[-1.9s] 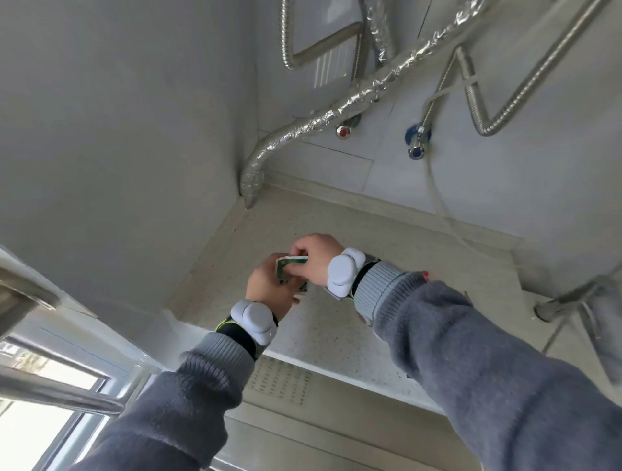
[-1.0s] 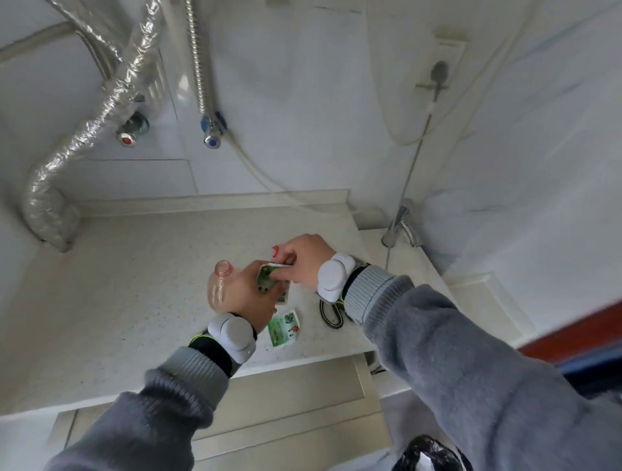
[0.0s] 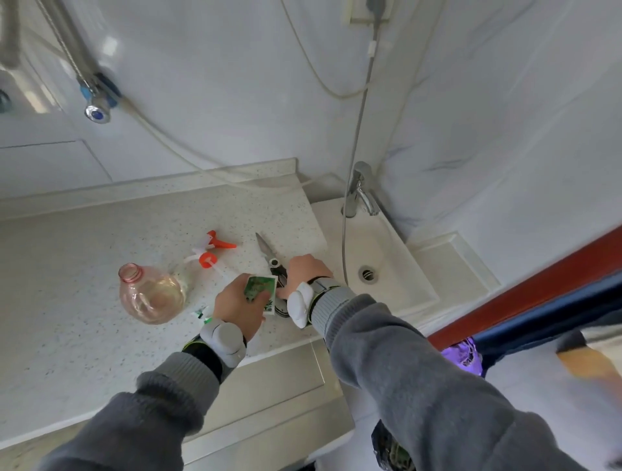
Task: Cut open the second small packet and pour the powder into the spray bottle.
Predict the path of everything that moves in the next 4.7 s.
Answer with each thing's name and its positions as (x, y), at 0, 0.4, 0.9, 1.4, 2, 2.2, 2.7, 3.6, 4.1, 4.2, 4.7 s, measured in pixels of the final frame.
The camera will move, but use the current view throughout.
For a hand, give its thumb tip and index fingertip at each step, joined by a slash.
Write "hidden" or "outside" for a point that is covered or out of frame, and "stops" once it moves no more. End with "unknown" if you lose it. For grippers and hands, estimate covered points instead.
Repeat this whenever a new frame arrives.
green and white powder packet: (259, 291) (243, 279) (156, 262) (19, 285) (13, 271) (25, 265) (26, 263) (44, 278) (66, 279) (66, 281) (67, 294)
black-handled scissors: (276, 268) (284, 261) (220, 241) (133, 250) (99, 248) (90, 250) (93, 264) (110, 277) (120, 276) (123, 276) (142, 277)
left hand: (266, 289)/(264, 286) (248, 274)/(247, 270) (162, 258)/(162, 258) (42, 270)/(31, 269) (17, 256)/(25, 253) (31, 252)/(35, 252) (38, 257)/(34, 252) (57, 274)/(54, 267) (77, 279)/(74, 271) (80, 282)/(76, 274) (83, 290)/(77, 286)
right hand: (286, 285)/(297, 286) (291, 278)/(304, 279) (226, 276)/(247, 270) (139, 292)/(169, 272) (119, 280)/(141, 257) (104, 282)/(142, 262) (111, 293)/(150, 275) (141, 307)/(165, 286) (155, 301)/(183, 277) (156, 301)/(185, 277) (175, 300)/(195, 272)

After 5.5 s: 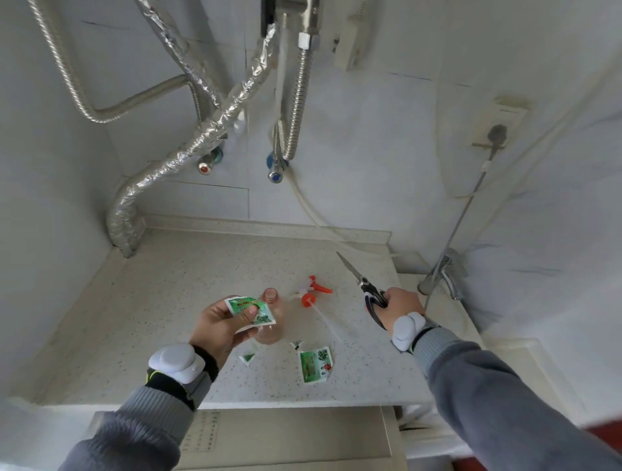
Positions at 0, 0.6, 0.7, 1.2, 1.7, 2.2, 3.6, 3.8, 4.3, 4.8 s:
green and white powder packet: (251, 312) (302, 328) (303, 328) (301, 332) (269, 326) (188, 329) (178, 326) (185, 326) (229, 312) (235, 286)
black-handled scissors: (367, 287) (378, 311) (378, 312) (379, 314) (373, 314) (369, 319) (369, 319) (369, 319) (369, 319) hidden
left hand: (257, 311)/(256, 308) (305, 328)/(307, 326) (306, 330)/(308, 327) (302, 335)/(307, 331) (273, 328)/(275, 321) (195, 330)/(194, 327) (185, 325)/(184, 321) (191, 326)/(190, 321) (235, 311)/(235, 306) (244, 285)/(242, 280)
right hand: (365, 296)/(386, 314) (381, 324)/(392, 333) (383, 329)/(393, 335) (381, 328)/(390, 333) (371, 331)/(386, 337) (251, 326)/(260, 327) (257, 356)/(257, 352) (259, 353)/(263, 352) (308, 359)/(312, 356) (280, 269)/(279, 278)

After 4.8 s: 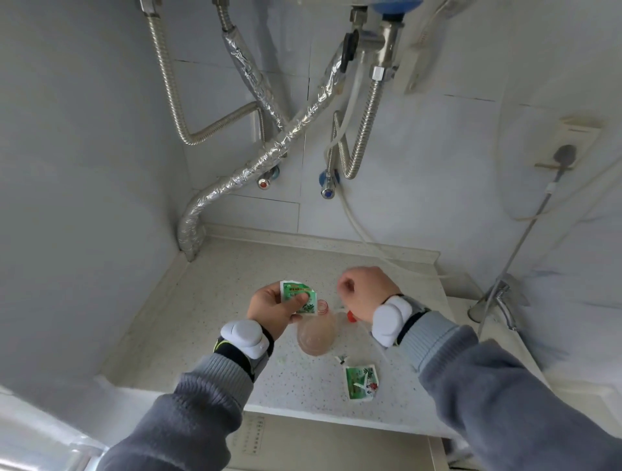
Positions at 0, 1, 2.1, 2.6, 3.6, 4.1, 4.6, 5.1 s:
green and white powder packet: (298, 297) (310, 293) (306, 286) (310, 286) (314, 287) stops
left hand: (307, 297)/(305, 292) (316, 299)/(308, 295) (319, 302)/(307, 276) (321, 302)/(310, 274) (322, 301)/(316, 272) stops
right hand: (341, 285)/(338, 293) (310, 279)/(311, 276) (314, 279)/(316, 279) (318, 280)/(321, 279) (323, 286)/(325, 284) (324, 289)/(325, 286) (326, 296)/(326, 289) (327, 291)/(323, 287)

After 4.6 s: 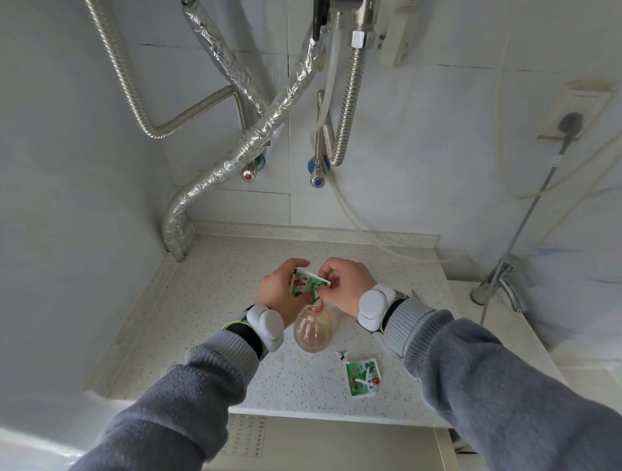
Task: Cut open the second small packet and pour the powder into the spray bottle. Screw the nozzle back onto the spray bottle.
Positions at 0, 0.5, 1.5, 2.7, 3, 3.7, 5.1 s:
green and white powder packet: (309, 284) (309, 283) (310, 285) (311, 283) (316, 285) (366, 344) (366, 377)
red and white spray nozzle: (350, 308) (350, 308) (350, 308) (350, 308) (350, 308) (350, 308) (350, 291)
left hand: (312, 296)/(309, 263) (313, 294)/(308, 264) (310, 298)/(301, 273) (310, 292)/(301, 280) (301, 291)/(298, 282) (313, 330)/(316, 345) (294, 333)/(295, 345)
right hand: (320, 291)/(319, 284) (321, 286)/(316, 282) (324, 287)/(321, 283) (322, 284)/(322, 280) (329, 280)/(326, 277) (375, 334)/(374, 334) (348, 302)/(355, 291)

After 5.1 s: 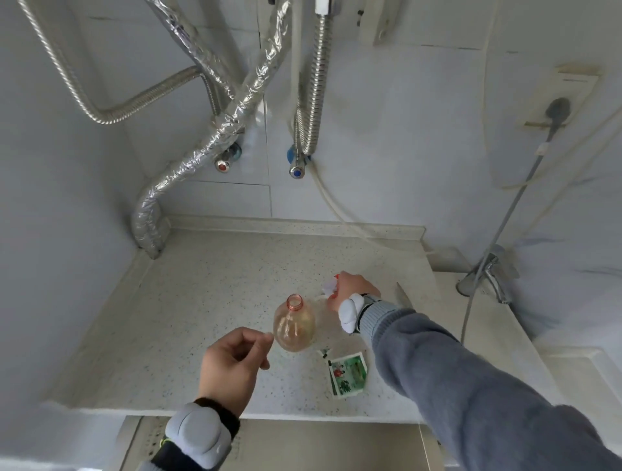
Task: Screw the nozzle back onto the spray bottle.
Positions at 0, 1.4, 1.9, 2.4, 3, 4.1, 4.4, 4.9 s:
red and white spray nozzle: (333, 287) (245, 249) (252, 227) (261, 227) (286, 255) (303, 296) (306, 289) (307, 281)
left hand: (270, 335)/(271, 348) (267, 249)/(262, 257) (274, 239)/(261, 239) (283, 244)/(270, 238) (302, 275)/(292, 268) (295, 300)/(303, 294) (296, 294)/(298, 290) (299, 296)/(295, 289)
right hand: (332, 298)/(340, 286) (266, 277)/(291, 234) (297, 324)/(308, 285) (293, 325)/(303, 287) (293, 322)/(302, 289) (291, 330)/(299, 310) (293, 329)/(303, 310) (294, 329)/(305, 303)

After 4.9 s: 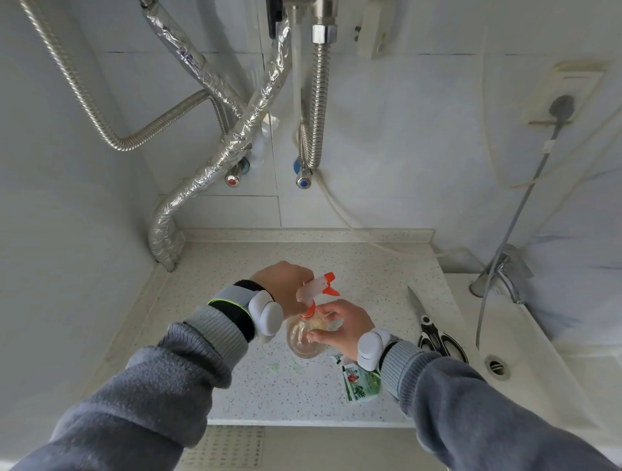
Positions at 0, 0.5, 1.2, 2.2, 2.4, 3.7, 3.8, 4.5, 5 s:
red and white spray nozzle: (316, 289) (314, 292) (318, 293) (309, 322) (311, 313) (306, 321) (300, 323) (312, 312) (305, 321)
left hand: (309, 304)/(305, 297) (311, 306)/(307, 298) (308, 299)/(298, 299) (326, 299)/(298, 297) (310, 297)/(309, 289) (304, 291)/(314, 305) (310, 292)/(318, 303) (315, 294)/(310, 271) (299, 294)/(312, 308)

